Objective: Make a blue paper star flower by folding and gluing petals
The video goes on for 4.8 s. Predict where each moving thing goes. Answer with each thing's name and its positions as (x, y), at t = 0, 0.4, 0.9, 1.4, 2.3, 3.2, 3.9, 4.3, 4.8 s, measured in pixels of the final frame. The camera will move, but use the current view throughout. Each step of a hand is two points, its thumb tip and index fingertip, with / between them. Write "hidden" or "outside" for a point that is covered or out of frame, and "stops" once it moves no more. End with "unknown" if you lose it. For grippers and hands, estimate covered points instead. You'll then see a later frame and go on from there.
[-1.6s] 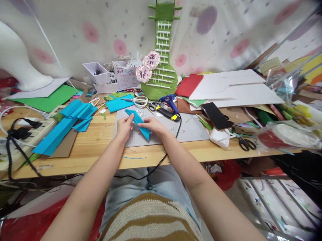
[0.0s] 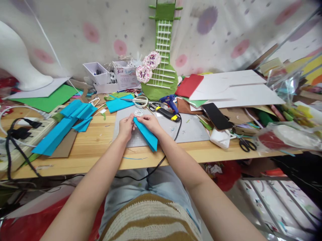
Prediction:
folded blue paper: (146, 134) (143, 125) (142, 117) (147, 123) (143, 122) (142, 122) stops
left hand: (135, 113)/(133, 122) (132, 110)/(136, 112) (146, 125)/(145, 123) (141, 126)/(142, 117) (133, 124)/(132, 114) (132, 124)/(134, 115) (134, 124)/(134, 121) (133, 125)/(129, 116) (132, 123)/(129, 118)
right hand: (136, 118)/(137, 121) (140, 115)/(143, 117) (147, 113)/(150, 109) (152, 125)/(149, 122) (155, 124)/(149, 119) (152, 123)/(149, 120) stops

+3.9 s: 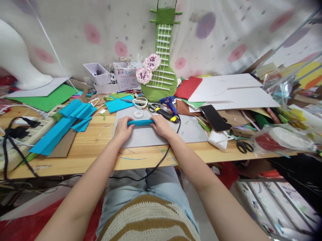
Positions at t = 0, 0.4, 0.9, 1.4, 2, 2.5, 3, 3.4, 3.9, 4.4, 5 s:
folded blue paper: (140, 123) (140, 122) (139, 122) (140, 122) (147, 115) (142, 124) (133, 119) (123, 115) (129, 118) (133, 121) (120, 114)
small clear tape roll: (138, 114) (138, 114) (138, 114) (138, 114) (138, 114) (138, 114) (138, 114) (139, 116) (145, 122) (147, 117) (150, 118)
left hand: (133, 124)/(134, 122) (132, 125)/(128, 116) (131, 123)/(129, 119) (134, 123)/(134, 116) (141, 123)/(141, 126) (147, 125)/(147, 127) (135, 119)/(137, 120) (125, 113)/(127, 115) (130, 117)/(132, 118) (135, 120)/(137, 122) (120, 111)/(123, 113)
right hand: (151, 124)/(149, 121) (150, 124)/(149, 121) (150, 124)/(149, 121) (149, 123)/(148, 120) (149, 119)/(150, 109) (145, 120)/(145, 119) (140, 110)/(140, 110) (138, 118)/(137, 116) (149, 120)/(146, 122) (150, 112)/(147, 117) (151, 112)/(151, 117)

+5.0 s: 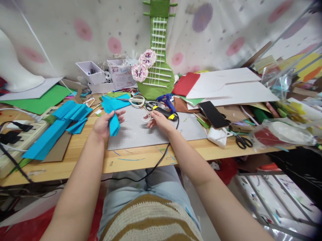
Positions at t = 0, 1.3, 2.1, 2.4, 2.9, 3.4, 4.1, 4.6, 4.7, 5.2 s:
folded blue paper: (111, 116) (130, 122) (133, 112) stops
small clear tape roll: (146, 118) (146, 121) (146, 121) (143, 119) (147, 118) (151, 114) stops
left hand: (116, 112)/(119, 113) (133, 122)/(126, 115) (127, 116)/(125, 114) (138, 114)/(136, 113) (146, 114)/(147, 117) (150, 115)/(151, 115) (149, 118)/(149, 119) (149, 118)/(148, 121) (150, 118)/(148, 121) (150, 116)/(150, 119)
right hand: (148, 111)/(148, 116) (148, 115)/(148, 120) (148, 115)/(148, 120) (146, 114)/(146, 118) (152, 113)/(149, 114) (155, 111)/(154, 112) (152, 114)/(153, 115) (151, 115)/(153, 117) (151, 115)/(154, 117) (153, 112)/(156, 115)

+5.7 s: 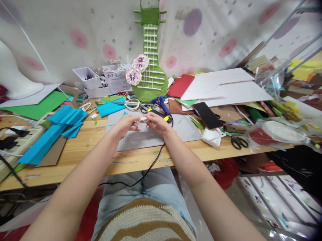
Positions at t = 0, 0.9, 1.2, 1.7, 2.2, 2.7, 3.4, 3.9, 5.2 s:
left hand: (142, 119)/(143, 121) (141, 121)/(140, 125) (139, 121)/(141, 123) (140, 121)/(139, 124) (140, 122)/(141, 122) (143, 122)/(141, 124) (137, 120)/(138, 117) (137, 121)/(140, 123) (125, 115)/(122, 119)
right hand: (145, 116)/(149, 118) (143, 117)/(146, 120) (144, 116)/(147, 119) (143, 117)/(147, 120) (143, 117)/(147, 120) (144, 118)/(147, 120) (140, 117)/(146, 119) (139, 119)/(144, 122) (136, 118)/(140, 118)

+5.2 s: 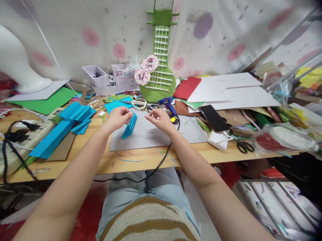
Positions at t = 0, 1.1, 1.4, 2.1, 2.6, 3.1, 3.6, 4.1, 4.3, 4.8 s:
folded blue paper: (130, 125) (130, 125) (130, 125) (131, 120) (132, 116) (135, 118) (134, 116) (137, 119) stops
small clear tape roll: (153, 118) hidden hidden hidden (151, 129) stops
left hand: (134, 114)/(131, 117) (131, 124)/(126, 123) (131, 125)/(127, 127) (132, 122)/(129, 119) (135, 119)/(133, 116) (134, 118)/(133, 117) (139, 115)/(140, 115) (134, 122)/(135, 123) (134, 122)/(136, 120) (130, 122)/(132, 119)
right hand: (145, 117)/(149, 118) (150, 112)/(152, 115) (152, 113)/(153, 116) (149, 129)/(148, 125) (144, 118)/(145, 117) (133, 118)/(136, 122) (132, 116)/(135, 120) (139, 122)/(137, 117) (140, 120)/(140, 119) (141, 121)/(141, 117)

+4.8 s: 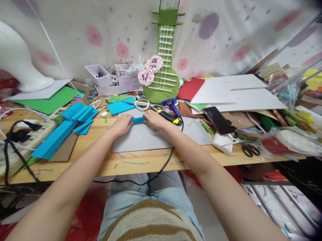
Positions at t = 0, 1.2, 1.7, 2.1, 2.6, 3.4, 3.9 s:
folded blue paper: (138, 120) (135, 120) (139, 119) (138, 112) (132, 116) (135, 121) (138, 124)
small clear tape roll: (155, 131) (155, 131) (155, 131) (155, 131) (155, 131) (153, 126) (151, 124)
left hand: (132, 123)/(134, 120) (128, 123)/(127, 118) (139, 124)/(138, 128) (137, 119)/(138, 122) (135, 114)/(137, 114) (139, 120)/(141, 120) (142, 122)/(146, 123)
right hand: (144, 121)/(144, 117) (146, 121)/(144, 120) (143, 121)/(142, 120) (141, 115)/(139, 107) (148, 136)/(149, 127) (154, 122)/(152, 120) (154, 122)/(153, 120)

